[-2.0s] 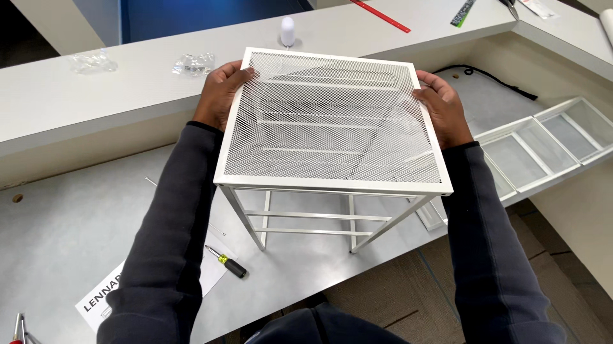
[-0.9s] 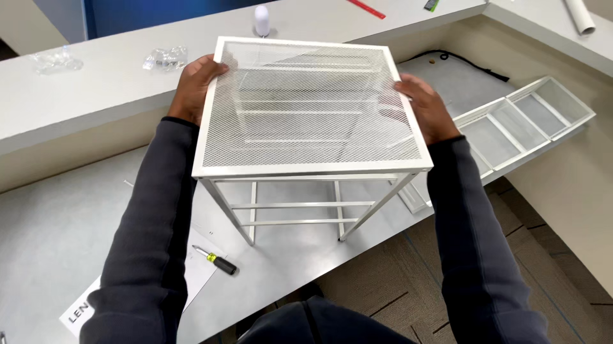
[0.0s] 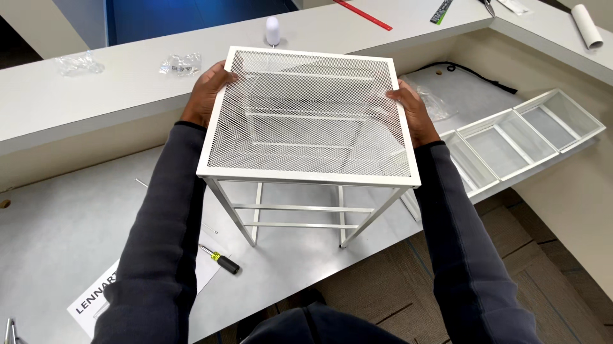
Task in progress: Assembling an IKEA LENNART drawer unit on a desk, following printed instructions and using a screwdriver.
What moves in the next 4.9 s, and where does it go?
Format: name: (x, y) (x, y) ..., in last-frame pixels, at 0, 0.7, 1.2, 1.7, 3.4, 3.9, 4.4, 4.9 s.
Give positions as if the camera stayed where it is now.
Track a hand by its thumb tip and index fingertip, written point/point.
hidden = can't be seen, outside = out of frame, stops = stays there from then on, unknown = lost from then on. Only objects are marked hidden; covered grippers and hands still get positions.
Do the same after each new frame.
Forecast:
white mesh top panel: (310, 112) (306, 110) (309, 113) (311, 108) (337, 113) stops
left hand: (236, 74)/(241, 61) (232, 76)/(234, 62) (229, 76)/(236, 66) (216, 142)/(226, 139) (193, 283)/(193, 276) (191, 289)/(195, 281) (193, 289)/(195, 288) (201, 271)/(204, 268)
right hand: (387, 92)/(383, 84) (389, 91)/(384, 83) (404, 160)/(391, 141) (409, 155)/(414, 156) unknown

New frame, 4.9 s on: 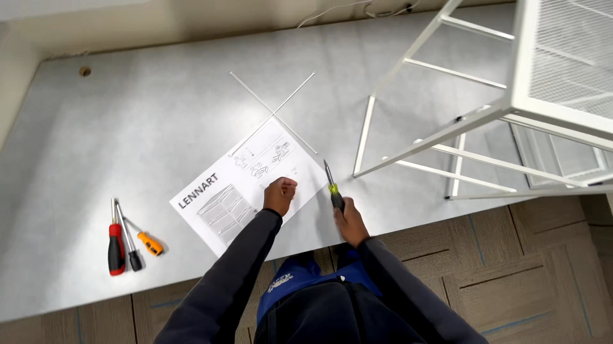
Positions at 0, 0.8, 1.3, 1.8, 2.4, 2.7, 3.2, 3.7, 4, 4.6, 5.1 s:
black and neon-yellow screwdriver: (333, 189) (419, 236) (460, 248) (495, 247) (500, 221) (494, 215) (507, 215) (507, 212) (501, 209) (521, 224) (522, 228)
small silver screw: hidden (392, 198) (420, 202) (457, 174) (477, 109) (475, 104) (487, 93) (488, 93) (494, 94) (516, 111) (510, 114)
left hand: (293, 189)/(294, 186) (388, 193)/(391, 189) (417, 199)/(418, 193) (464, 169)/(440, 129) (482, 107)/(463, 83) (483, 101)/(468, 83) (490, 92)/(483, 79) (490, 94)/(480, 85) (498, 93)/(489, 85) (506, 99)/(500, 95) (497, 99)/(494, 98)
right hand: (337, 207)/(339, 201) (413, 254)/(411, 233) (443, 263)/(439, 239) (463, 263)/(456, 233) (460, 226)/(470, 201) (454, 221)/(465, 198) (465, 221)/(473, 195) (465, 219)/(473, 193) (458, 213)/(475, 191) (469, 217)/(495, 204) (468, 226)/(501, 222)

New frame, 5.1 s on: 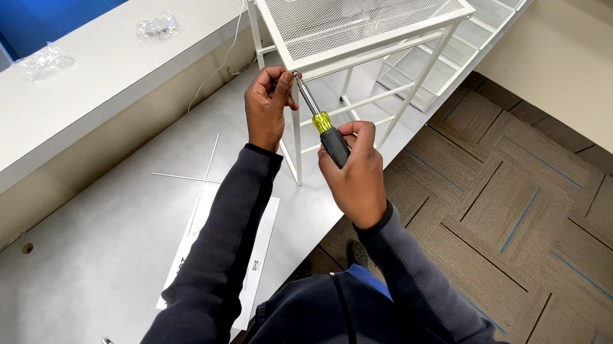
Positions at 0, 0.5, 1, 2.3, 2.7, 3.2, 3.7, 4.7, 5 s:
left hand: (287, 71)/(292, 71) (289, 73)/(281, 65) (292, 74)/(289, 55) (293, 78)/(286, 56) (291, 76)/(285, 55) (293, 78)/(287, 59) stops
right hand: (326, 148)/(343, 134) (320, 155)/(340, 144) (323, 155)/(338, 150) (319, 154)/(349, 131) (313, 155)/(341, 135) (332, 141)/(327, 129) (340, 137)/(316, 136) (329, 145)/(325, 132) (320, 157)/(332, 126)

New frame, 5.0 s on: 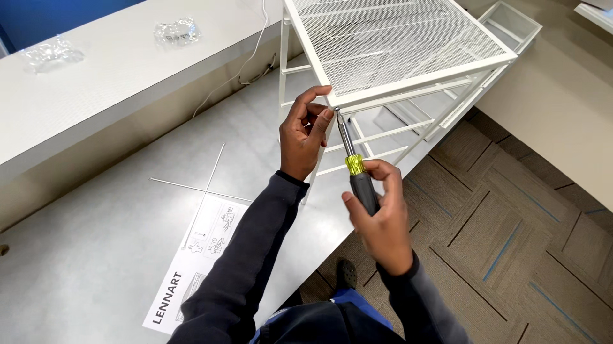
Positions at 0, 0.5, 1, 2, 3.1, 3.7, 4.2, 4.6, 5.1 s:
right hand: (351, 193)/(365, 162) (379, 176)/(355, 166) (378, 179)/(355, 165) (347, 200)/(348, 176) (345, 195)/(344, 176) (356, 188)/(357, 167) (355, 190)/(356, 168) (356, 189)/(357, 168) (365, 188)/(359, 166)

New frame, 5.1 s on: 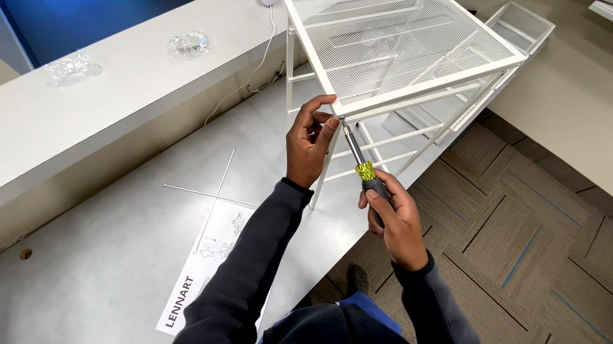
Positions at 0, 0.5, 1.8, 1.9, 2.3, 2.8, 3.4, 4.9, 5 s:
black and neon-yellow screwdriver: (366, 172) (362, 170) (364, 171) (367, 169) (358, 172) (360, 170) (363, 170) (356, 207) (343, 239)
small silver screw: (342, 118) (340, 117) (341, 119) (343, 118) (340, 117) (341, 116) (342, 118) (356, 105) (356, 105)
left hand: (333, 119)/(329, 100) (332, 117)/(328, 97) (335, 121)/(332, 101) (334, 121)/(332, 102) (334, 120)/(332, 100) (332, 117)/(327, 96) (333, 119)/(328, 97) (330, 212)/(323, 194) (304, 244)/(304, 238)
right hand: (373, 191)/(367, 169) (361, 198)/(364, 177) (359, 196)/(367, 167) (374, 187)/(358, 170) (353, 194)/(355, 170) (361, 184)/(357, 167) (368, 184)/(356, 161) (353, 220)/(346, 200) (344, 248)/(339, 235)

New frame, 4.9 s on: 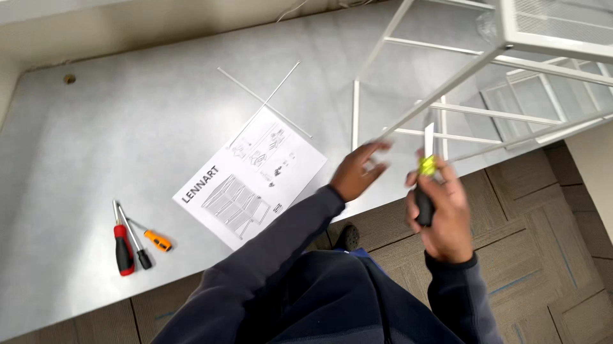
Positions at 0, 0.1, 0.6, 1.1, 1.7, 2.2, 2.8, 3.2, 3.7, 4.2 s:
black and neon-yellow screwdriver: (427, 167) (387, 194) (348, 230) (369, 235) (425, 236) (535, 222) (589, 219) (590, 201) outside outside
small silver screw: hidden hidden hidden hidden hidden (496, 179) (548, 172) (557, 161) (594, 148) outside
left hand: (381, 164)/(383, 143) (332, 184)/(335, 179) (261, 198)/(265, 193) (281, 197)/(277, 198) (362, 192)/(363, 188) (496, 174)/(496, 175) (550, 169)/(548, 170) (561, 153)/(556, 156) (598, 142)/(594, 144) outside
right hand: (419, 179)/(419, 156) (386, 203)/(384, 189) (344, 238)/(340, 224) (367, 243)/(362, 226) (429, 242)/(420, 230) (532, 229)/(528, 204) (585, 227)/(589, 197) (584, 208)/(594, 177) outside outside

